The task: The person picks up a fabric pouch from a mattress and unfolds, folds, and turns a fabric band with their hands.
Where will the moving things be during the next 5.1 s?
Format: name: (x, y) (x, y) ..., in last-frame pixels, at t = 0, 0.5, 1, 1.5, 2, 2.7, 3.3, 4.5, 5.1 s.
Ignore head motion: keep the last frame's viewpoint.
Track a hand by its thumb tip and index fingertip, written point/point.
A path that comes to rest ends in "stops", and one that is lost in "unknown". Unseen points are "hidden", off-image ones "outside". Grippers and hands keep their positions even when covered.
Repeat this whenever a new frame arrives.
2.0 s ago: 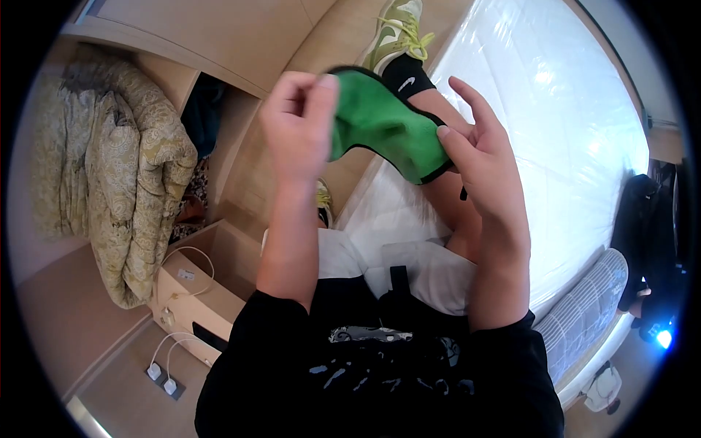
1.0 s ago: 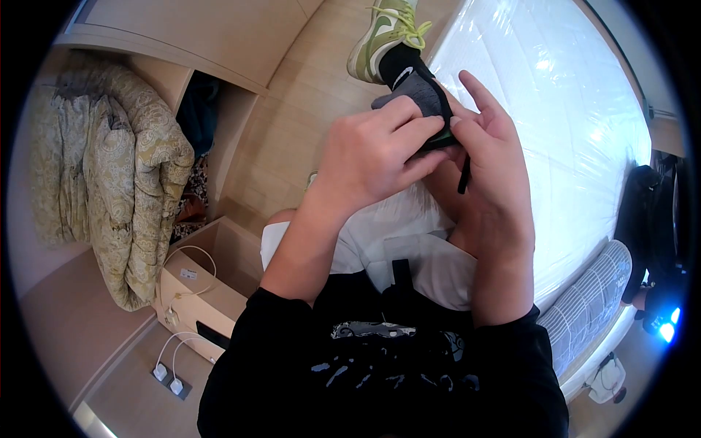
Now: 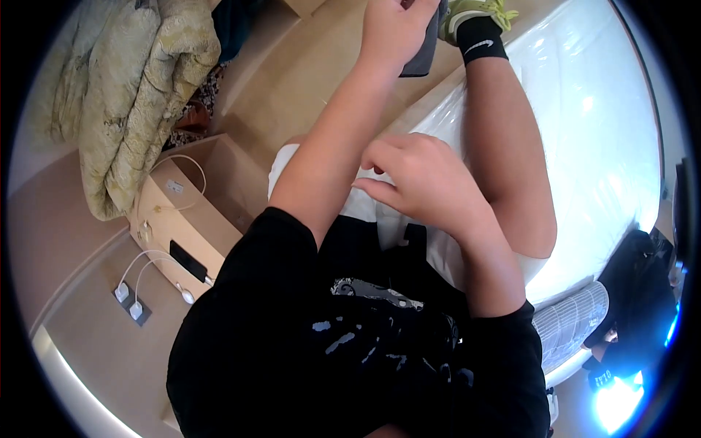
grey and green cloth with black trim: (425, 49) (413, 47) (401, 31) outside outside (449, 10) (451, 9) (488, 37) (505, 51)
left hand: outside/(437, 3) outside/(424, 3) outside outside outside outside outside outside (463, 19)/outside
right hand: (369, 184)/(378, 165) (345, 210)/(369, 192) (419, 87)/(413, 104) (555, 417)/(571, 415) (638, 372)/(622, 381) (627, 371)/(623, 376) (615, 386)/(614, 387) (546, 81)/(549, 61) (569, 88)/(570, 63)

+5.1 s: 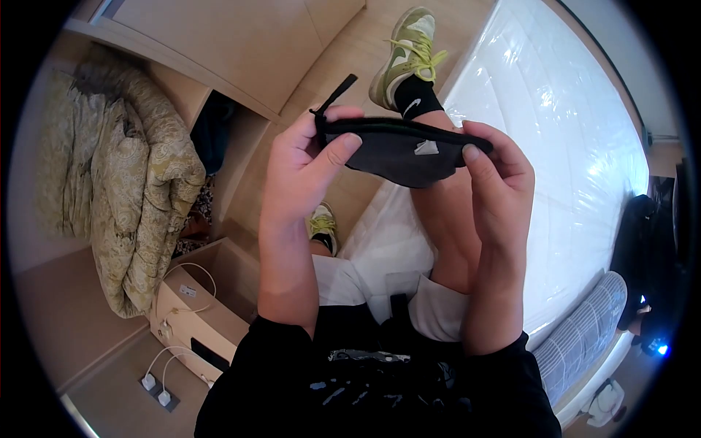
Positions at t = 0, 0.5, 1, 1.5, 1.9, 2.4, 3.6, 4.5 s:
grey and green cloth with black trim: (396, 152) (398, 144) (391, 167) (392, 164) (404, 199) (342, 174) (422, 159) (434, 147)
left hand: (354, 141)/(352, 117) (349, 123)/(335, 110) (321, 162)/(315, 144) (356, 146)/(289, 69) (408, 182)/(415, 152) (271, 136)/(270, 122) (381, 173)/(384, 157) (410, 190)/(423, 174)
right hand: (468, 151)/(464, 124) (474, 142)/(465, 120) (475, 161)/(488, 132) (425, 179)/(445, 136) (419, 185)/(431, 138) (424, 170)/(426, 160) (435, 181)/(431, 140) (445, 172)/(430, 136)

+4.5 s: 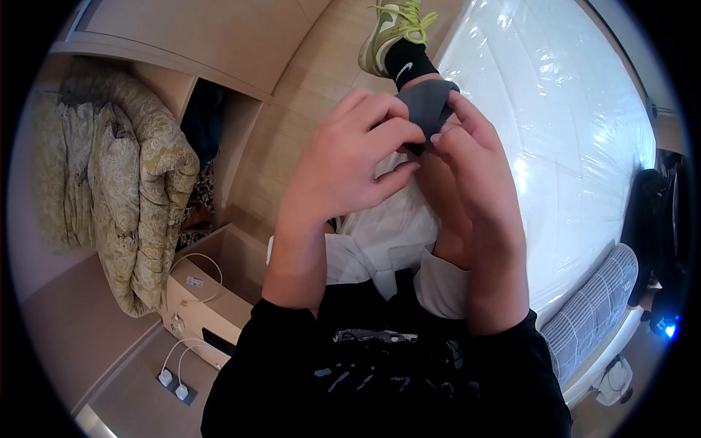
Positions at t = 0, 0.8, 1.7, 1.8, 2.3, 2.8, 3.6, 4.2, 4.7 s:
grey and green cloth with black trim: (425, 107) (391, 124) (375, 132) (376, 135) (364, 140) (401, 126) (403, 128) (389, 142) (382, 145)
left hand: (403, 157)/(415, 138) (376, 115)/(361, 95) (325, 99)/(329, 81) (329, 112)/(323, 83) (291, 133)/(293, 91) (372, 102)/(380, 91) (380, 109)/(393, 102) (343, 125)/(357, 101) (334, 117)/(345, 120)
right hand: (440, 134)/(421, 96) (411, 128)/(415, 104) (388, 147)/(410, 132) (387, 155)/(411, 139) (370, 171)/(371, 140) (416, 114)/(399, 94) (429, 122)/(413, 87) (424, 121)/(418, 102) (431, 129)/(419, 126)

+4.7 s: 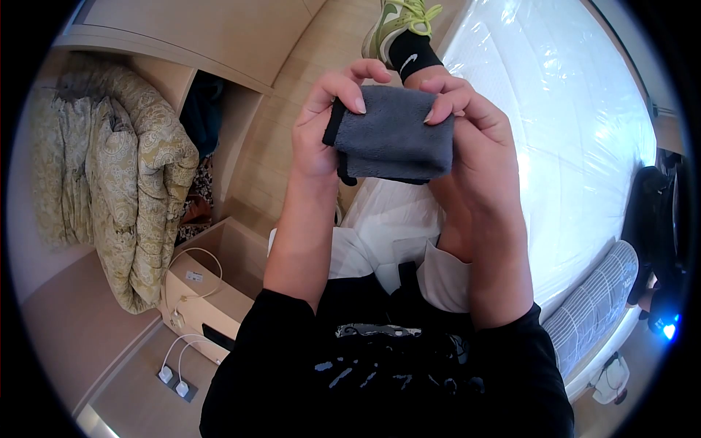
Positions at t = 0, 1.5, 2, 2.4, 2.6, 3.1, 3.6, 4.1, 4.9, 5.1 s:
grey and green cloth with black trim: (392, 134) (400, 95) (409, 90) (411, 88) (417, 93) (430, 103) (436, 100) (413, 112) (408, 111) (420, 110)
left hand: (342, 104)/(355, 108) (389, 81)/(362, 58) (402, 98)/(361, 57) (410, 104)/(374, 66) (410, 109)/(387, 84) (417, 125)/(398, 109) (429, 143)/(425, 144) (387, 122)/(391, 115) (400, 153)/(398, 145) (412, 175)/(412, 169)
right hand: (441, 119)/(431, 115) (414, 118)/(432, 62) (409, 126)/(421, 76) (430, 108)/(424, 73) (455, 93)/(425, 70) (459, 93)/(434, 75) (464, 91)/(441, 78) (440, 88)/(410, 100) (427, 107)/(414, 81) (451, 94)/(434, 82)

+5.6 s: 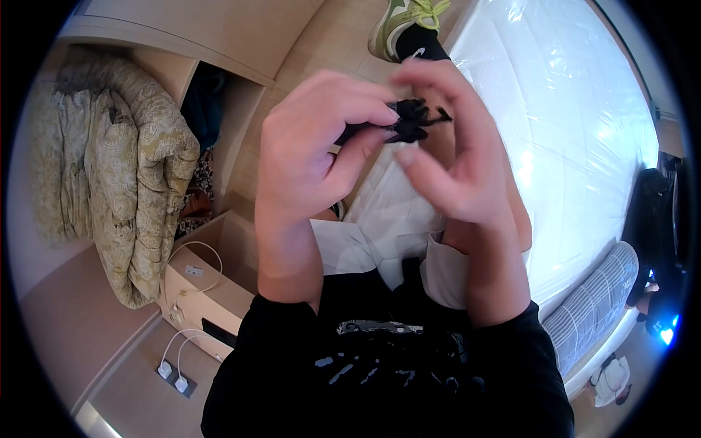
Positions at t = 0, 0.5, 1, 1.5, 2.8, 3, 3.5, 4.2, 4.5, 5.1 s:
grey and green cloth with black trim: (403, 120) (378, 116) (399, 119) (391, 120) (396, 78) (404, 79) (411, 86) (403, 102) (396, 108) (392, 99)
left hand: (382, 127)/(385, 114) (384, 115)/(349, 88) (355, 118)/(318, 114) (346, 120)/(329, 81) (405, 103)/(378, 56) (415, 105)/(401, 54) (408, 113)/(382, 47) (398, 123)/(403, 61) (407, 131)/(406, 78) (408, 119)/(371, 64)
right hand: (401, 151)/(409, 77) (410, 118)/(407, 98) (432, 121)/(432, 97) (425, 124)/(424, 96) (432, 105)/(444, 56) (438, 100)/(448, 49) (438, 111)/(448, 50) (410, 128)/(425, 60) (414, 127)/(432, 56) (412, 145)/(426, 85)

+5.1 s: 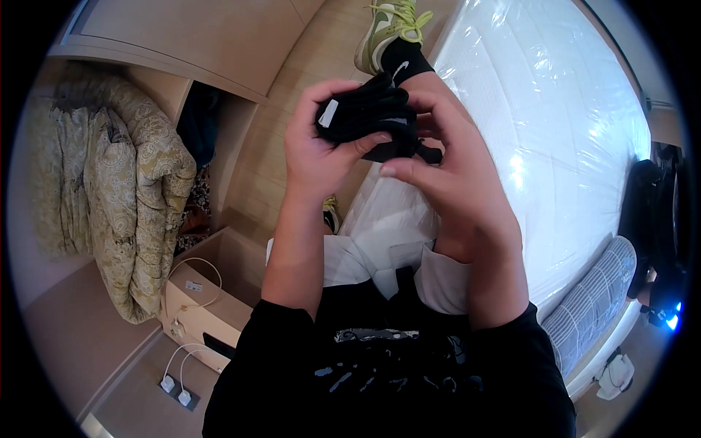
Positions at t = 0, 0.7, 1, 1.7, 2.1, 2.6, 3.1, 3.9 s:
grey and green cloth with black trim: (372, 117) (376, 116) (380, 118) (387, 126) (387, 133) (399, 144) (424, 123) (397, 123)
left hand: (389, 136)/(351, 85) (393, 141)/(354, 74) (393, 149)/(365, 82) (338, 92)/(372, 91) (351, 91)/(372, 101) (357, 92)/(384, 110) (395, 108)/(395, 111) (361, 96)/(356, 65)
right hand: (393, 160)/(405, 102) (407, 135)/(415, 108) (410, 135)/(419, 105) (392, 132)/(403, 109) (399, 112)/(395, 94) (416, 103)/(413, 103) (461, 86)/(449, 84) (420, 110)/(411, 95)

